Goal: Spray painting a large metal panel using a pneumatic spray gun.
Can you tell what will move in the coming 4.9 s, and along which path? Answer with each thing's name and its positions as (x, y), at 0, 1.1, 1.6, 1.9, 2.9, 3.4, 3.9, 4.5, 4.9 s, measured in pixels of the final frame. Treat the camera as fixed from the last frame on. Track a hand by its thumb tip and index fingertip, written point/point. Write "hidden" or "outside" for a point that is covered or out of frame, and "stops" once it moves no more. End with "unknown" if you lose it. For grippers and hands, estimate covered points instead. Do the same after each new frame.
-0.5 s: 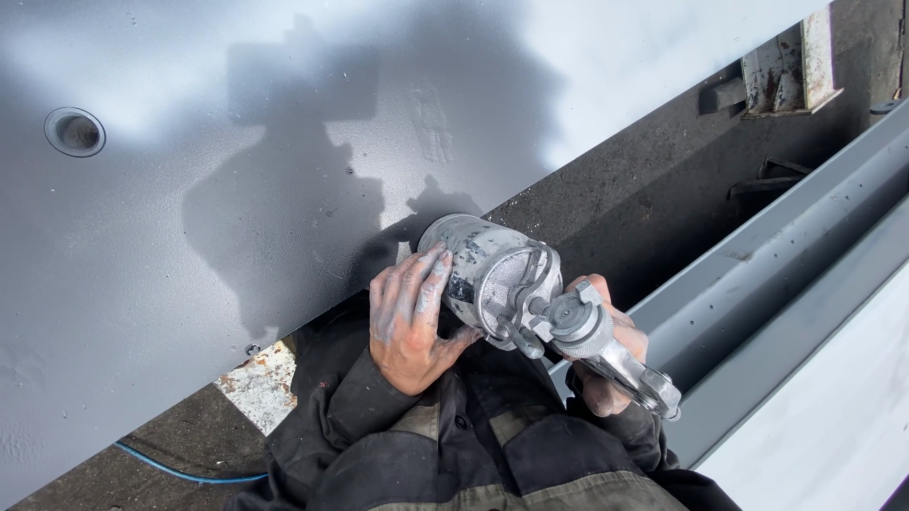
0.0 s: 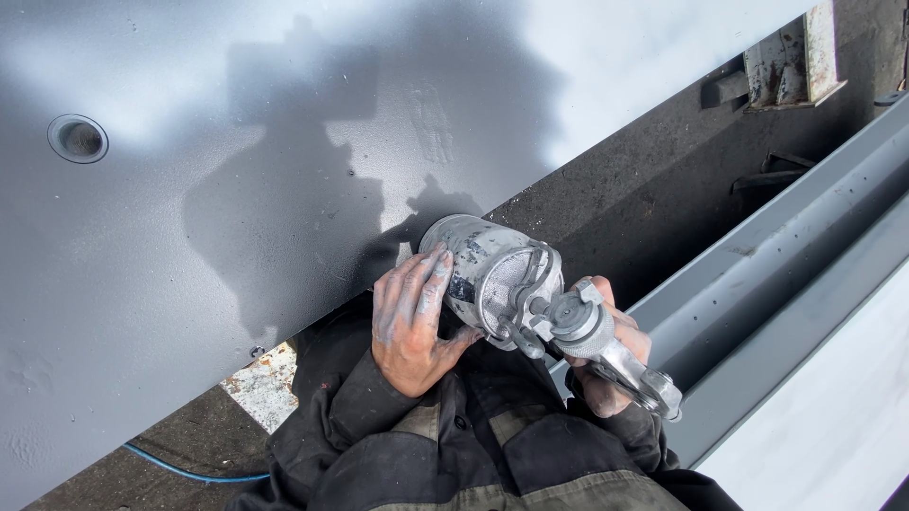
metal spray gun with paint cup: (537, 304) (539, 304) (539, 305) (540, 306) (538, 306) (542, 305) (535, 291) (661, 182) (670, 158)
left hand: (484, 322)/(452, 254) (487, 320)/(456, 256) (486, 320)/(457, 255) (488, 321)/(458, 256) (483, 327)/(461, 249) (491, 342)/(462, 259) (484, 327)/(432, 232) (571, 300)/(549, 209) (579, 272)/(551, 196)
right hand: (582, 361)/(566, 341) (578, 421)/(568, 349) (577, 401)/(572, 358) (584, 402)/(572, 364) (569, 382)/(565, 341) (585, 400)/(573, 358) (598, 398)/(558, 332) (742, 251)/(719, 161) (760, 140)/(713, 149)

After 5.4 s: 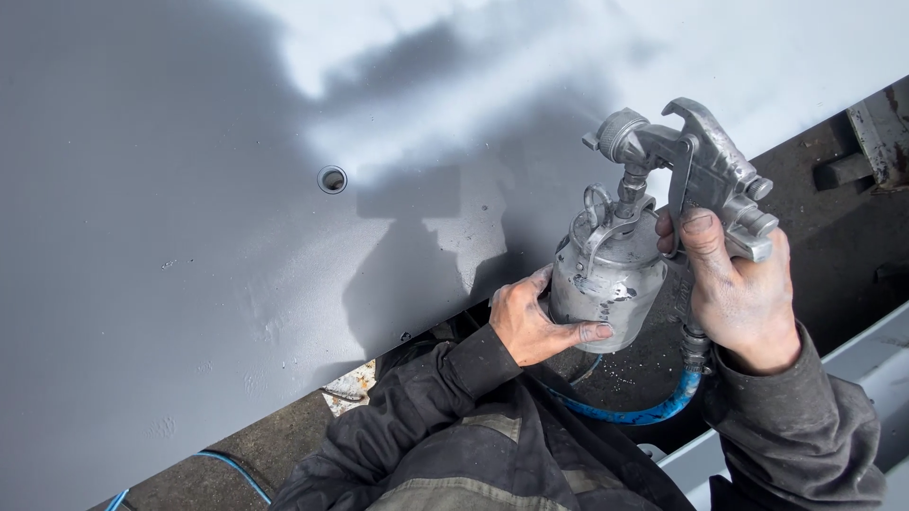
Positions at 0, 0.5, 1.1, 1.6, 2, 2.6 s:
metal spray gun with paint cup: (646, 230) (578, 251) (622, 249) (685, 259) (744, 263) (693, 254)
left hand: (601, 334)/(575, 277) (564, 357)/(530, 295) (582, 354)/(552, 291) (624, 355)/(593, 296) (658, 356)/(635, 294) (634, 357)/(606, 300)
right hand: (689, 208)/(669, 218) (612, 244)/(595, 251) (661, 248)/(635, 248) (737, 253)/(708, 253) (802, 261)/(772, 260) (745, 244)/(721, 251)

